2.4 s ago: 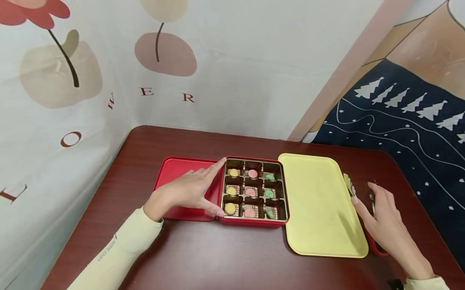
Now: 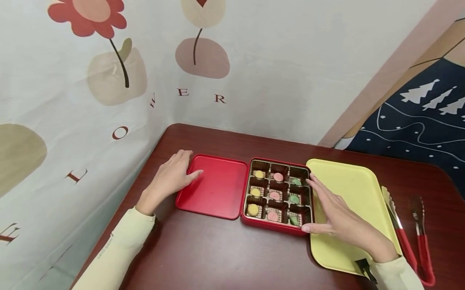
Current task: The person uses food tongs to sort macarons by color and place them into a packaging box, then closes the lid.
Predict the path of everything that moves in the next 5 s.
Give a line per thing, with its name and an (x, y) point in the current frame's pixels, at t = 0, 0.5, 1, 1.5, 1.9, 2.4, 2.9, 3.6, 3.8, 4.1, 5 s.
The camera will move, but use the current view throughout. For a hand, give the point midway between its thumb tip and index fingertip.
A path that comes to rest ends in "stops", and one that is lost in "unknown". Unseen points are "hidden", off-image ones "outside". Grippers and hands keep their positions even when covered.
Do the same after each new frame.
red square box lid: (213, 186) (213, 186) (212, 186) (212, 170) (218, 149) (224, 129) (263, 120) (284, 126) (289, 129) (289, 138) (282, 173)
left hand: (189, 164) (178, 180) (176, 180) (174, 164) (175, 146) (183, 126) (220, 118) (241, 122) (247, 126) (248, 136) (240, 166)

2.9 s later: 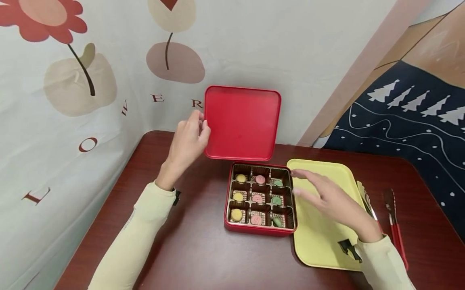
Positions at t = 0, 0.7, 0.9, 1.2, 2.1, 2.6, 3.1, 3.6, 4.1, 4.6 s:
red square box lid: (241, 123) (262, 129) (268, 132) (268, 140) (263, 175) (261, 194) (261, 200) stops
left hand: (198, 123) (220, 126) (226, 130) (227, 140) (221, 171) (216, 191) (217, 196) (220, 226) (221, 209) (226, 184)
right hand: (287, 182) (285, 150) (289, 156) (287, 159) (292, 175) (289, 188) (293, 195) (289, 236) (290, 218) (287, 193)

